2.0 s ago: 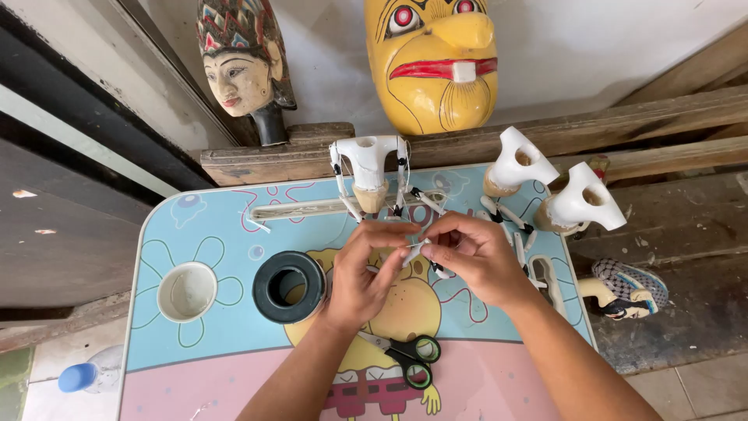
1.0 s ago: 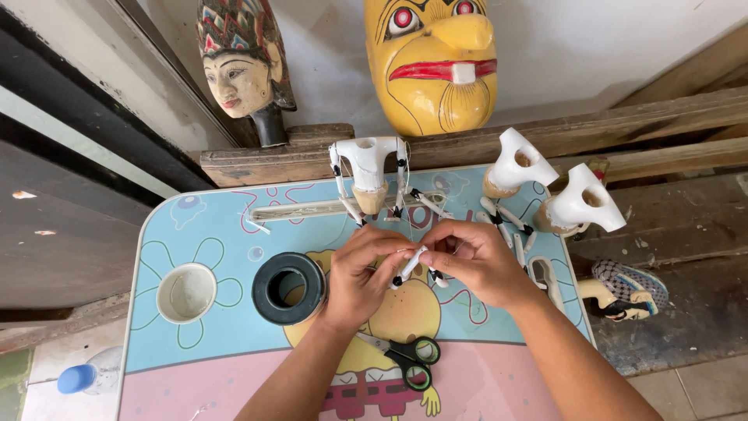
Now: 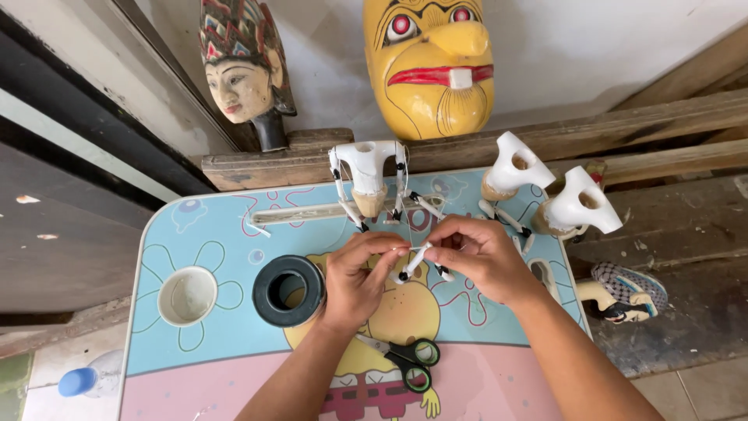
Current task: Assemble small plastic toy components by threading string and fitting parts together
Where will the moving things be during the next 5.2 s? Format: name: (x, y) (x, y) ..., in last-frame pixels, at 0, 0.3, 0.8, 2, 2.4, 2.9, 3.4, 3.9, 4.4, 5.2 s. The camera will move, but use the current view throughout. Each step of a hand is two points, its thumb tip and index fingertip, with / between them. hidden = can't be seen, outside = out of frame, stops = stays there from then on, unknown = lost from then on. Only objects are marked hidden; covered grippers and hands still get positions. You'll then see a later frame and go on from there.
white jointed puppet arm with black joints: (415, 261) (416, 258) (421, 252) (413, 288) (413, 284) (423, 258) (426, 258) (422, 262) (390, 257) (386, 259)
left hand: (403, 247)/(407, 244) (401, 245)/(405, 243) (416, 263)/(399, 209) (422, 258)/(420, 250) (420, 259)/(419, 255) (408, 248)/(410, 243) (412, 251)/(414, 246) (408, 244)/(410, 240) stops
right hand: (427, 258)/(426, 250) (429, 252)/(428, 242) (432, 249)/(430, 238) (423, 267)/(413, 252) (418, 258)/(418, 250) (440, 238)/(435, 229) (430, 244)/(421, 243) (442, 243)/(437, 241) (424, 239)/(419, 241) (421, 239)/(425, 236)

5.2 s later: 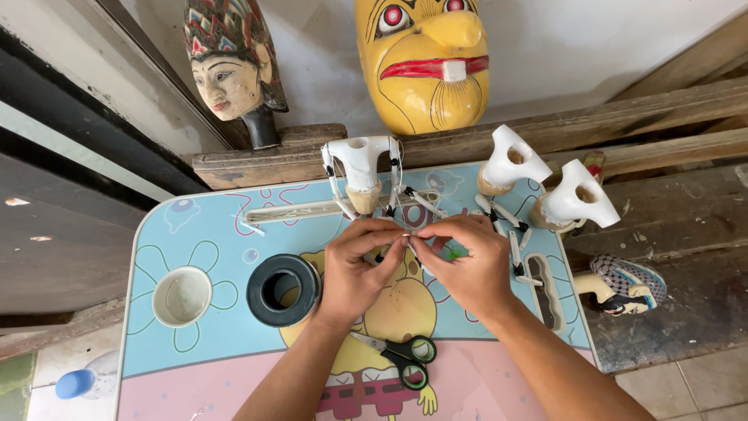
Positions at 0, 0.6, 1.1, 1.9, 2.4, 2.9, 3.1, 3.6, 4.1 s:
white jointed puppet arm with black joints: (381, 256) (415, 261) (415, 263) (414, 266) (416, 264) (401, 257) (397, 256) stops

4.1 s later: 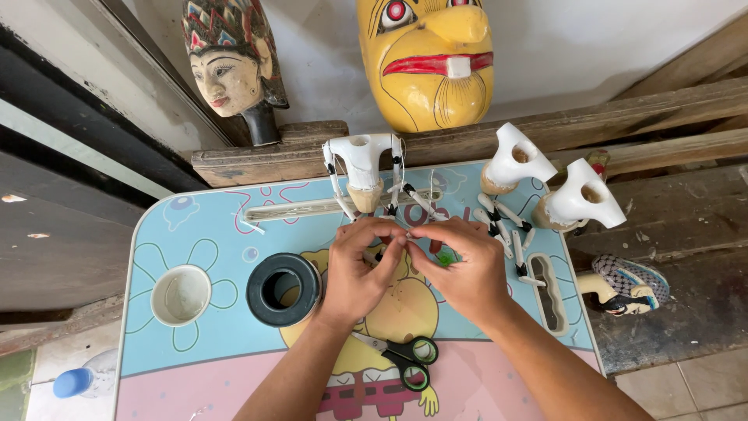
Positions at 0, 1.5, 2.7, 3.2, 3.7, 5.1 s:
white jointed puppet arm with black joints: (395, 253) (420, 258) (390, 244) (388, 242) (391, 242) (415, 245)
right hand: (410, 242)/(411, 233) (418, 236)/(413, 227) (411, 247)/(406, 248) (416, 244)/(406, 245) (417, 237)/(411, 236) (420, 236)/(418, 234)

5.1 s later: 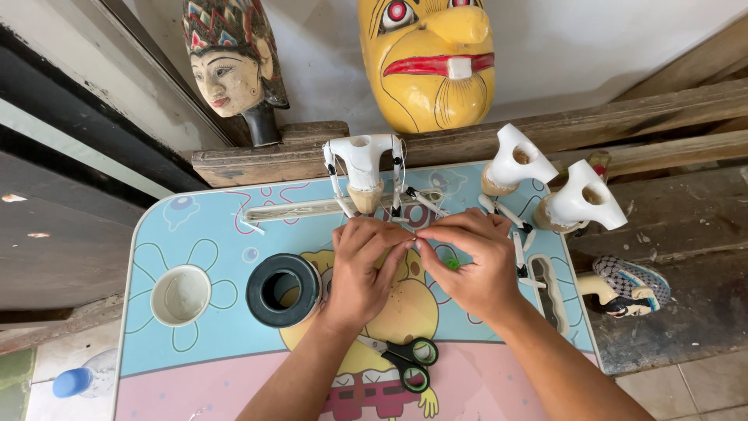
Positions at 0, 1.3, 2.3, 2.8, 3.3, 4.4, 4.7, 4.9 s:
white jointed puppet arm with black joints: (415, 246) (422, 255) (418, 248) (416, 245) (419, 254) (423, 259) (414, 253) (423, 260)
right hand: (419, 237)/(418, 235) (422, 235)/(414, 237) (416, 236)/(413, 237) (421, 233)/(417, 234) (422, 235)/(414, 235) (434, 245)/(429, 218) (415, 246)/(411, 242) (425, 238)/(417, 238)

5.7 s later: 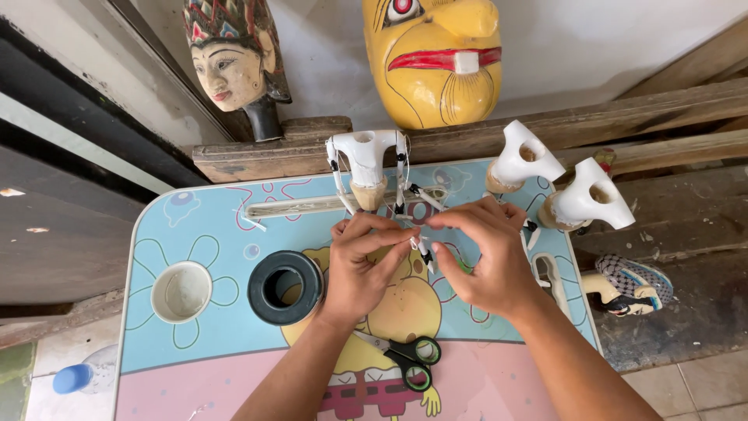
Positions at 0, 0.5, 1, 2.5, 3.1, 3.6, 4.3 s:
white jointed puppet arm with black joints: (425, 254) (405, 246) (406, 246) (387, 248) (401, 253) (413, 258) (422, 256)
short white string: (415, 240) (399, 243) (425, 234) (420, 221) (423, 224) (441, 228) (429, 222)
left hand: (413, 240)/(415, 232) (428, 254)/(417, 222) (417, 246)/(413, 236) (394, 236)/(395, 240) (406, 240)/(404, 239) (412, 244)/(413, 241) (410, 242)/(411, 243)
right hand: (437, 243)/(427, 222) (429, 239)/(422, 242) (443, 226)/(439, 228) (467, 206)/(471, 195) (417, 244)/(416, 232) (422, 241)/(422, 238) (426, 242)/(422, 233)

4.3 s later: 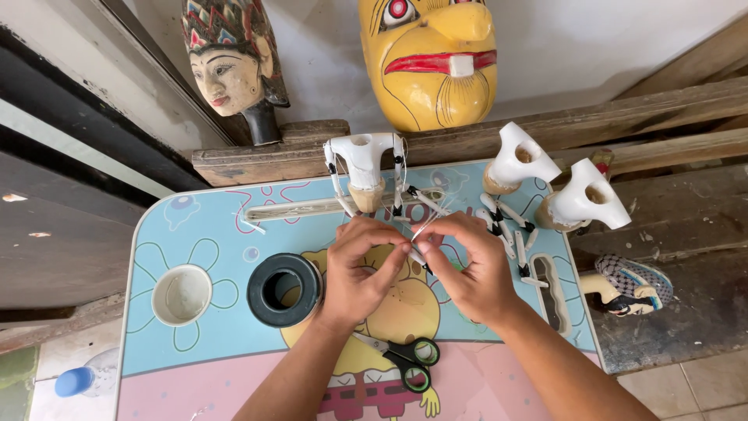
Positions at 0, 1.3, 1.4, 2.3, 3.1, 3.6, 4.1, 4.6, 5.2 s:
white jointed puppet arm with black joints: (418, 257) (420, 261) (415, 258) (431, 258) (407, 263) (401, 276) (404, 270) (405, 273) (397, 249)
short white string: (425, 223) (411, 228) (413, 230) (422, 236) (416, 241) (417, 236) (418, 225) (416, 244) (401, 242)
left hand: (407, 244)/(408, 244) (399, 243)/(391, 248) (401, 243)/(387, 246) (406, 248)/(382, 226) (417, 258)/(391, 213) (419, 259)/(400, 244) (418, 251)/(410, 241) (412, 246)/(410, 238) (403, 243)/(402, 243)
right hand: (422, 243)/(418, 235) (420, 243)/(413, 239) (417, 247)/(412, 240) (429, 232)/(434, 230) (417, 249)/(417, 249) (413, 251)/(414, 247) (416, 249)/(423, 211) (417, 240)/(414, 234) (416, 250)/(411, 243)

